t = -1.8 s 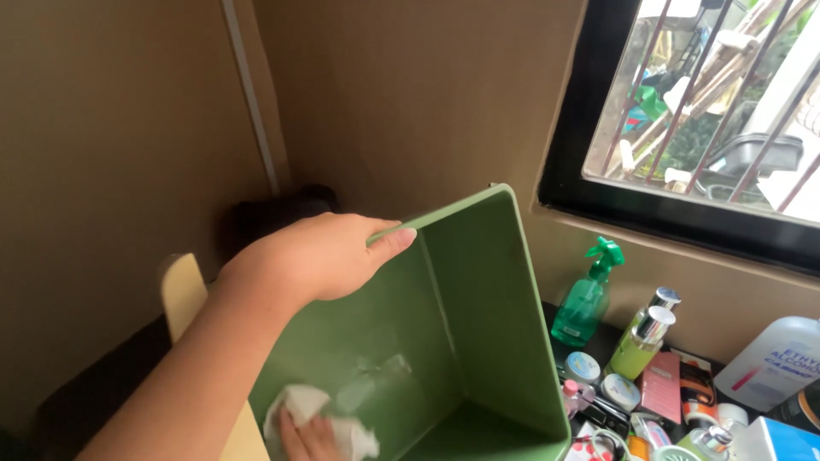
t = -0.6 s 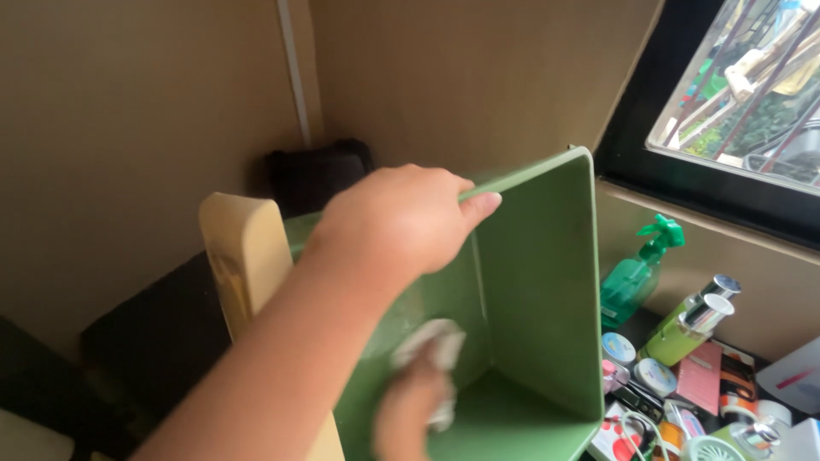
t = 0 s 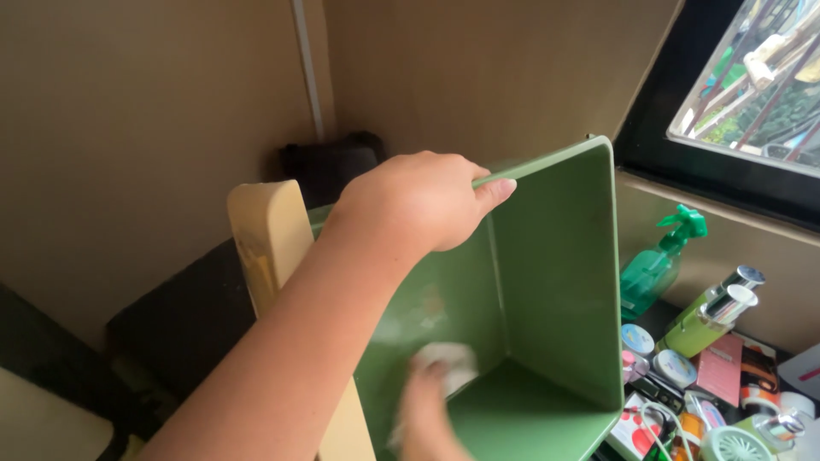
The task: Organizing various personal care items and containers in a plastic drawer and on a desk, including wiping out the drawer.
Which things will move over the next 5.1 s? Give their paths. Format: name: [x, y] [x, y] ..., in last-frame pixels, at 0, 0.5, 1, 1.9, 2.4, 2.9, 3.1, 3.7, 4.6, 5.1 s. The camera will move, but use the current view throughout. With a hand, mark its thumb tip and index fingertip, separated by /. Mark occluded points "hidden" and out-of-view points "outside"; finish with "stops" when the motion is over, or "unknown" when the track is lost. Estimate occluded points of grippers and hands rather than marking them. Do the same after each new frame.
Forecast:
green plastic drawer with beige front: [455, 314] [441, 324] [462, 326] [504, 291] [490, 304] [505, 323] [511, 333] [503, 349] [446, 351] [438, 341]
crumpled white wipe: [442, 369] [492, 326] [479, 351] [475, 316] [472, 296] [380, 311] [387, 307] hidden hidden [420, 366]
left hand: [503, 182]/[474, 198] [508, 181]/[472, 202] [528, 188]/[499, 192] [497, 213]/[483, 207] [430, 205]/[411, 198] [468, 213]/[469, 204] [470, 210]/[474, 202] [482, 223]/[510, 207] [520, 193]/[483, 200] [514, 177]/[478, 200]
right hand: [423, 373]/[423, 369] [498, 342]/[497, 327] [427, 392]/[436, 362] [481, 220]/[477, 204] [449, 301]/[468, 273] [403, 246]/[384, 225] [387, 278]/[385, 240] [349, 359]/[339, 325] [464, 246]/[457, 202] [351, 400]/[403, 361]

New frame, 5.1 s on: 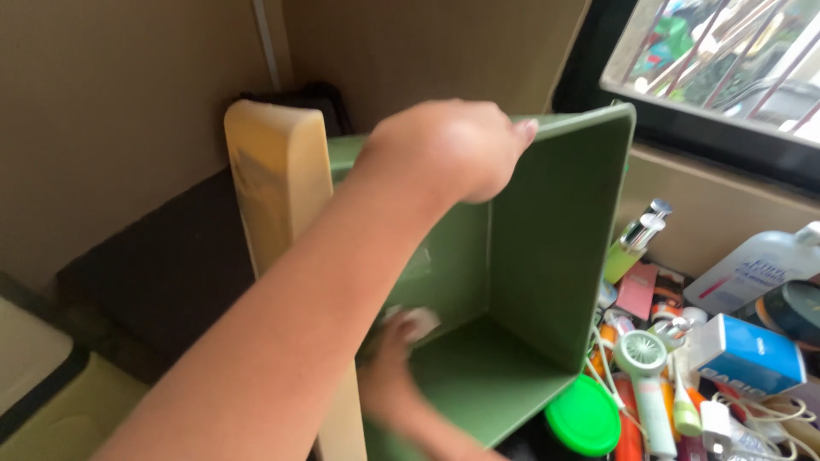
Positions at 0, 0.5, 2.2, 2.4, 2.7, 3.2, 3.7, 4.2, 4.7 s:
green plastic drawer with beige front: [448, 282] [452, 291] [482, 317] [378, 276] [391, 279] [429, 287] [427, 288] outside outside
crumpled white wipe: [413, 324] [416, 282] hidden hidden hidden hidden hidden hidden hidden
left hand: [524, 118]/[482, 147] [522, 124]/[484, 154] [442, 147]/[433, 137] [355, 143]/[347, 130] [291, 173]/[271, 162] [304, 246]/[301, 254] [310, 253]/[303, 263] [414, 231]/[375, 158] outside
right hand: [346, 359]/[395, 320] [370, 324]/[375, 292] unknown

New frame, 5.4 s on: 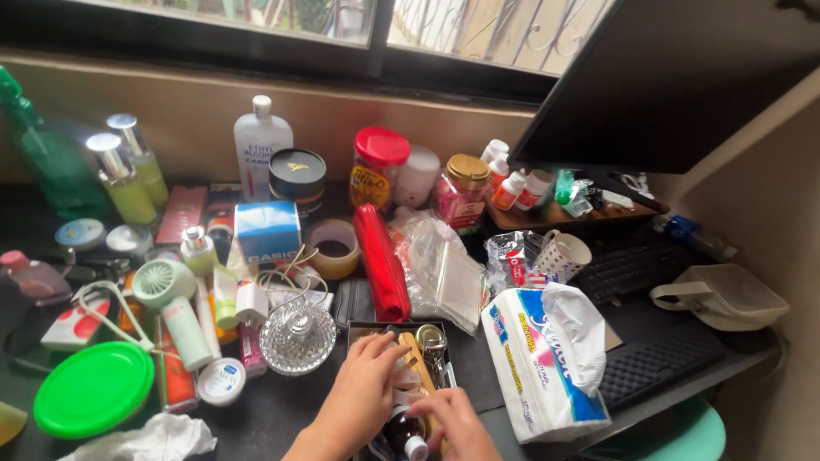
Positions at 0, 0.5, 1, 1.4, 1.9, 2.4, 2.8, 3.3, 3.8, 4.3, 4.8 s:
clear packets of white pads: [451, 279] [451, 279] [451, 279] [451, 279] [451, 279] [451, 279] [451, 279] [451, 279] [451, 265] [456, 252] [238, 293]
brown bottle with white cap: [404, 432] [410, 386] [400, 394] [403, 380] [402, 377] [412, 386] stops
left hand: [387, 372]/[402, 348] [388, 377]/[402, 336] [397, 433]/[394, 349] [421, 401]/[411, 358] [419, 396]/[400, 345] [393, 446]/[387, 380] [374, 460]/[384, 388] [419, 330]/[405, 297] [464, 269]/[431, 257] [408, 222]/[388, 184] [106, 208]/[177, 214]
right hand: [419, 446]/[412, 412] [410, 392]/[410, 370] [412, 438]/[428, 403] outside/[418, 455] [422, 436]/[420, 408] [459, 424]/[461, 394] [453, 426]/[455, 392] [475, 344]/[486, 311] [476, 300]/[475, 269] [534, 220]/[527, 206] [91, 220]/[39, 209]

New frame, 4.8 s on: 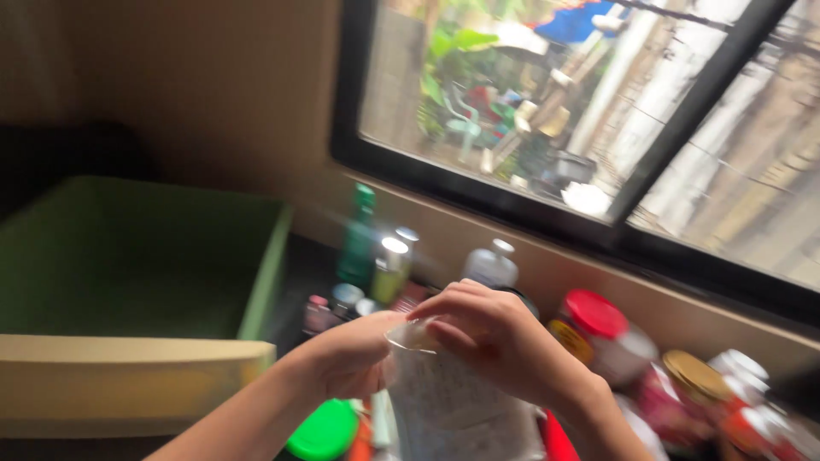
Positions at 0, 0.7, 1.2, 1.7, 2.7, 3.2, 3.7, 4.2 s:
clear packets of white pads: [455, 403] [107, 242] [144, 250] [158, 252] [122, 251] stops
left hand: [428, 318]/[452, 331] [97, 230]/[113, 198] [109, 230]/[120, 197] [145, 280]/[157, 264] [135, 214]/[139, 211] [359, 369]/[381, 340] outside outside
right hand: [433, 334]/[415, 319] [109, 254]/[130, 231] [150, 266]/[171, 253] [162, 273]/[210, 259] [150, 204]/[190, 216] [408, 340]/[425, 321] outside outside

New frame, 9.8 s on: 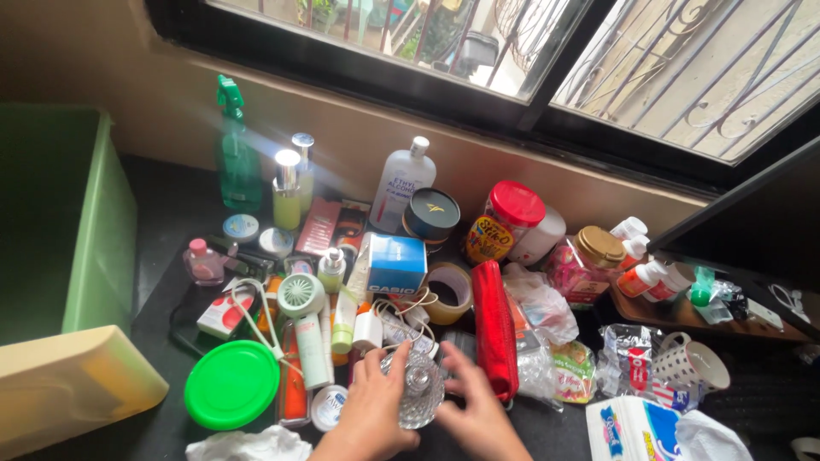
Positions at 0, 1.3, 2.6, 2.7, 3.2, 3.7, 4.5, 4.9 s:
long red pouch: [495, 329] [296, 150] outside outside outside stops
small black wallet: [459, 346] [459, 346] [459, 346] [459, 346] [459, 346] [459, 346] [498, 334] [422, 240]
left hand: [413, 433]/[404, 336] [319, 163]/[276, 120] outside outside [33, 138]/[13, 95] [448, 316]/[447, 304] [489, 336]/[488, 319] [402, 257]/[418, 230]
right hand: [432, 414]/[446, 345] [258, 257]/[306, 177] outside outside [11, 138]/[14, 96] [471, 311]/[475, 304] [495, 339]/[498, 336] [431, 259]/[431, 239]

